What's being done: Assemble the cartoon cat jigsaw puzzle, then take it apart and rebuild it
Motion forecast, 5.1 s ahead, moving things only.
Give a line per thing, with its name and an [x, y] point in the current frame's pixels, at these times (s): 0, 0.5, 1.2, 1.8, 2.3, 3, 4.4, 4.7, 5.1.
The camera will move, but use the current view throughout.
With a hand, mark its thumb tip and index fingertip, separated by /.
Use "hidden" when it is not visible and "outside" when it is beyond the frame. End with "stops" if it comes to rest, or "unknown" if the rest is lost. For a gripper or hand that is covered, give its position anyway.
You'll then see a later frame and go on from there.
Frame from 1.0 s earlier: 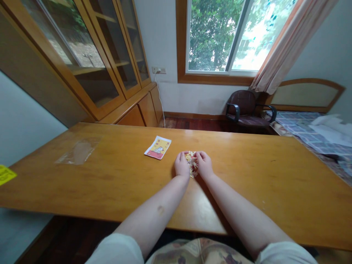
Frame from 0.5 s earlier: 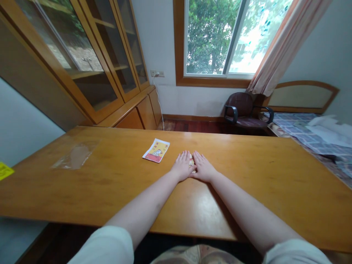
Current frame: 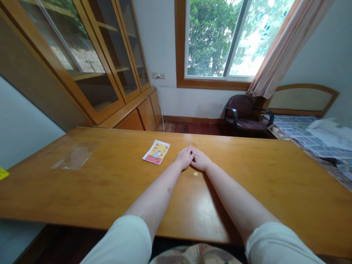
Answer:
pile of jigsaw pieces: [193, 157] [191, 157] [191, 149] stops
left hand: [194, 153]/[191, 146] [192, 163]/[187, 149] [193, 149]/[191, 141] [190, 154]/[186, 143] [193, 169]/[190, 156] [192, 169]/[188, 158] [168, 159]/[168, 152] [174, 158]/[176, 154] [184, 158]/[183, 158]
right hand: [188, 162]/[188, 148] [191, 175]/[195, 152] [186, 157]/[189, 142] [191, 159]/[198, 141] [194, 169]/[198, 155] [193, 170]/[198, 157] unknown

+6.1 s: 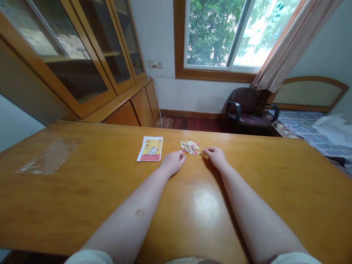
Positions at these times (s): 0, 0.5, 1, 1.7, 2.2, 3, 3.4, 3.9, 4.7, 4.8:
red jigsaw piece: hidden hidden hidden hidden hidden [196, 154] [203, 151] [205, 149] hidden hidden
left hand: [185, 157]/[183, 160] [187, 161]/[191, 158] [186, 162]/[191, 153] [186, 160]/[189, 158] [190, 164]/[194, 161] [187, 158]/[185, 161] [185, 158]/[185, 161] [182, 159]/[187, 162] [182, 158]/[187, 158] [182, 158]/[187, 159]
right hand: [203, 150]/[203, 154] [194, 160]/[193, 162] [203, 155]/[203, 160] [203, 154]/[201, 155] [202, 154]/[198, 150] [195, 156]/[196, 153] [203, 152]/[203, 151] [208, 152]/[203, 151] [194, 158]/[194, 154] [195, 157]/[195, 155]

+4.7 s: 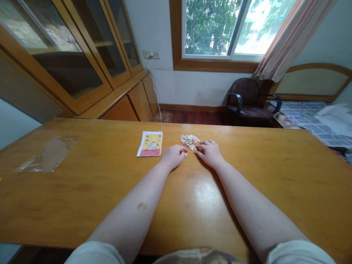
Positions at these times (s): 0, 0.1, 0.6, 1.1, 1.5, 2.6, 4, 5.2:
pinkish-red jigsaw piece: hidden hidden [199, 147] [200, 149] [194, 152] [186, 159] stops
right hand: [195, 151]/[195, 148] [195, 151]/[196, 148] [199, 148]/[201, 149] [202, 147]/[203, 149] [198, 152]/[194, 154] [196, 150]/[197, 151] [201, 147]/[200, 146] [194, 153]/[194, 150]

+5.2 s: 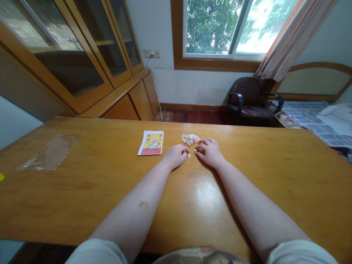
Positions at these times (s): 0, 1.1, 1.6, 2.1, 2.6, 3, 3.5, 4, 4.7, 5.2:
right hand: [195, 152]/[195, 150] [198, 148]/[205, 138] [193, 153]/[195, 139] [200, 148]/[197, 145] [199, 148]/[197, 147] [197, 149]/[197, 148] [196, 149]/[197, 150] [207, 145]/[206, 146] [192, 153]/[191, 153] [190, 156]/[189, 148]

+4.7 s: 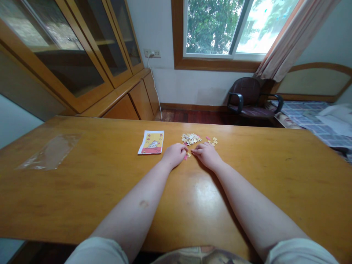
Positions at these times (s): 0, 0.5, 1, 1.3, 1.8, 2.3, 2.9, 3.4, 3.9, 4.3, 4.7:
right hand: [192, 153]/[191, 153] [190, 155]/[189, 148] [192, 152]/[193, 143] [196, 150]/[193, 148] [196, 149]/[196, 151] [203, 147]/[200, 148] [199, 149]/[199, 150] [208, 144]/[207, 144] [196, 151]/[194, 148] [196, 151]/[196, 151] [205, 145]/[202, 145]

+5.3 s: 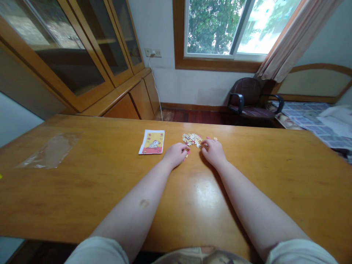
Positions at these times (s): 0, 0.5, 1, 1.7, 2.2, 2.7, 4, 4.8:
right hand: [204, 147]/[201, 145] [199, 147]/[198, 145] [198, 148]/[196, 147] [197, 155]/[190, 155] [197, 149]/[198, 148] [203, 145]/[204, 147] [201, 147]/[197, 147] [199, 148]/[200, 144]

